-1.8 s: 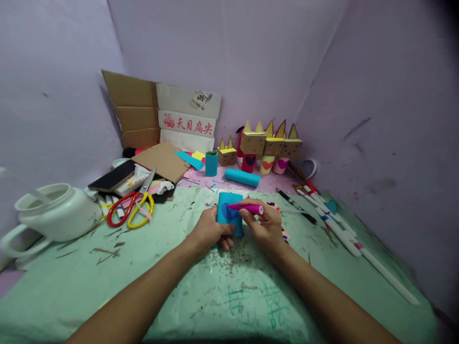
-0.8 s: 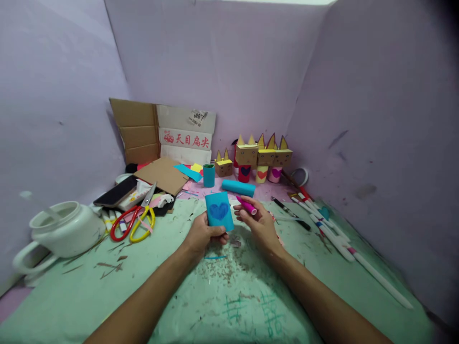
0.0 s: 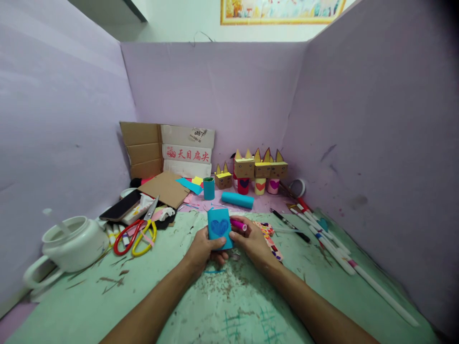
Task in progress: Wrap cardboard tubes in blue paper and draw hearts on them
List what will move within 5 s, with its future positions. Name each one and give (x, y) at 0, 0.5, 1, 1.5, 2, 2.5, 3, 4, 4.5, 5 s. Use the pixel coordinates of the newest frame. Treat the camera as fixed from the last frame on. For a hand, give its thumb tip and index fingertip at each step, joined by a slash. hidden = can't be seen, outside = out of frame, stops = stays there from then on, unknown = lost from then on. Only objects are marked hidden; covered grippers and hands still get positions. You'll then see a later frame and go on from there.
pink marker: (239, 226) (249, 222) (246, 225) stops
right hand: (228, 233)/(229, 219) (246, 219)/(243, 218) (241, 223)/(238, 223) stops

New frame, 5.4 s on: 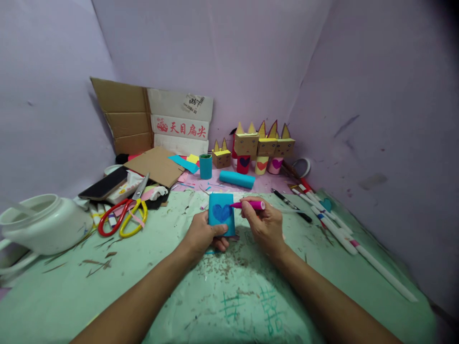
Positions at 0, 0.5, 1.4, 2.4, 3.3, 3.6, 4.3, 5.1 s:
pink marker: (248, 204) (248, 205) (248, 204) (245, 210) (244, 208) (244, 208) (240, 211) (237, 214)
right hand: (244, 202)/(240, 204) (242, 204)/(239, 205) (244, 203)/(240, 204) (240, 207)/(236, 212) (239, 207)/(234, 207) (238, 208)/(234, 207) (236, 212)/(230, 207) (234, 216)/(228, 213)

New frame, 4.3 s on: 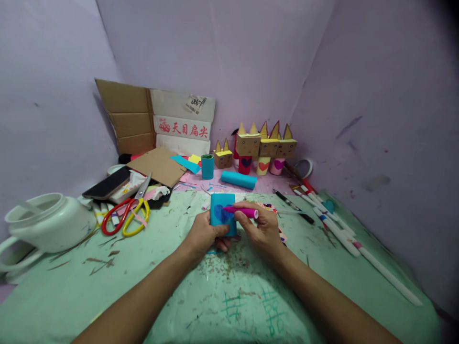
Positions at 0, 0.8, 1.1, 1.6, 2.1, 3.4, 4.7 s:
left hand: (234, 227)/(228, 221) (235, 229)/(229, 220) (236, 229)/(229, 221) (235, 231)/(230, 221) (236, 231)/(230, 221) (234, 237)/(232, 225) (234, 237)/(232, 225)
right hand: (237, 212)/(232, 208) (235, 216)/(230, 213) (237, 217)/(231, 215) (237, 217)/(230, 213) (238, 217)/(232, 215) (238, 218)/(231, 220) (240, 217)/(234, 220)

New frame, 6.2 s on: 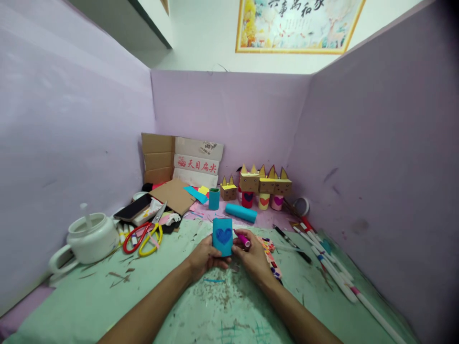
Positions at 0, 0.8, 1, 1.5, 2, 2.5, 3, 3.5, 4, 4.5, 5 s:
short blue tube with heart: (222, 237) (225, 237) (232, 242) (230, 252) (233, 259) (233, 243) (229, 239) (230, 241) (231, 248) (229, 246) (233, 249)
pink marker: (243, 239) (244, 229) (245, 230) (246, 236) (238, 230) (247, 226) (248, 225) (247, 230) (245, 231) (242, 229) (244, 232)
left hand: (223, 256)/(228, 239) (229, 259)/(227, 228) (234, 263)/(230, 230) (236, 257)/(235, 252) (228, 255)/(240, 252) (239, 265)/(232, 238) (235, 258)/(229, 246) (230, 258)/(229, 247) (224, 270)/(229, 245) (205, 236)/(208, 227) (216, 238)/(223, 230)
right hand: (234, 247)/(234, 233) (226, 249)/(242, 218) (226, 247)/(240, 219) (228, 247)/(237, 229) (246, 233)/(233, 225) (235, 232)/(241, 218) (241, 227)/(242, 219) (229, 241)/(239, 218) (230, 245)/(236, 222) (228, 246)/(234, 223) (231, 251)/(235, 224)

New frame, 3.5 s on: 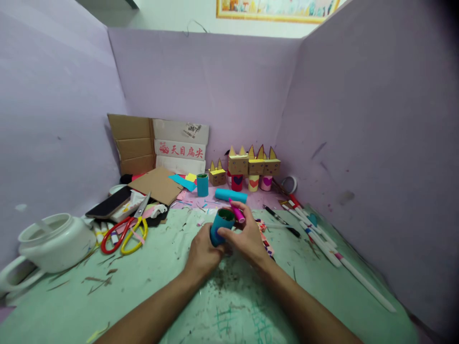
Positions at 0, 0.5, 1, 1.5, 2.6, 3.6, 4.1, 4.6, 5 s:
short blue tube with heart: (222, 227) (222, 233) (220, 230) (226, 231) (243, 213) (250, 192) stops
pink marker: (238, 214) (236, 216) (232, 214) (235, 217) (259, 205) (270, 179) (233, 208) (229, 208) (228, 210)
long blue tube: (231, 195) (231, 195) (231, 195) (231, 195) (208, 192) (195, 215) (215, 234) (213, 239) (214, 231)
left hand: (223, 244)/(220, 233) (216, 257)/(220, 231) (194, 225)/(197, 216) (205, 227)/(212, 218) (214, 196)/(207, 192) (196, 210)/(195, 214) (223, 242)/(221, 228) (221, 240)/(223, 232) (223, 243)/(218, 227)
right hand: (219, 228)/(229, 204) (222, 232)/(226, 207) (219, 233)/(224, 208) (223, 237)/(226, 210) (240, 218)/(250, 197) (254, 183)/(262, 176) (217, 217)/(228, 203) (215, 221)/(224, 205) (218, 220)/(224, 205)

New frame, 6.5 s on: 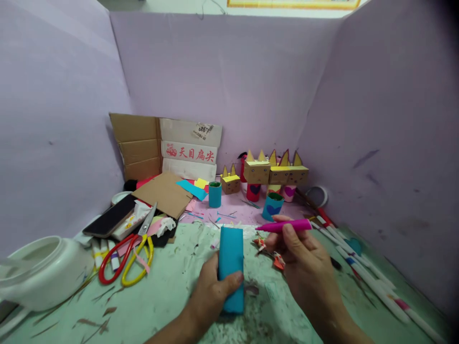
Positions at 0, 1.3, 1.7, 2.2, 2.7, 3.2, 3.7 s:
pink marker: (285, 226) (273, 245) (268, 240) (268, 240) (265, 238) (263, 238) (259, 240)
long blue tube: (232, 269) (234, 276) (238, 276) stops
right hand: (284, 225)/(273, 221) (266, 244)/(261, 241) (261, 240)/(256, 237) (262, 239)/(255, 239) (258, 237)/(253, 237) (255, 237)/(250, 237) (253, 239)/(247, 239)

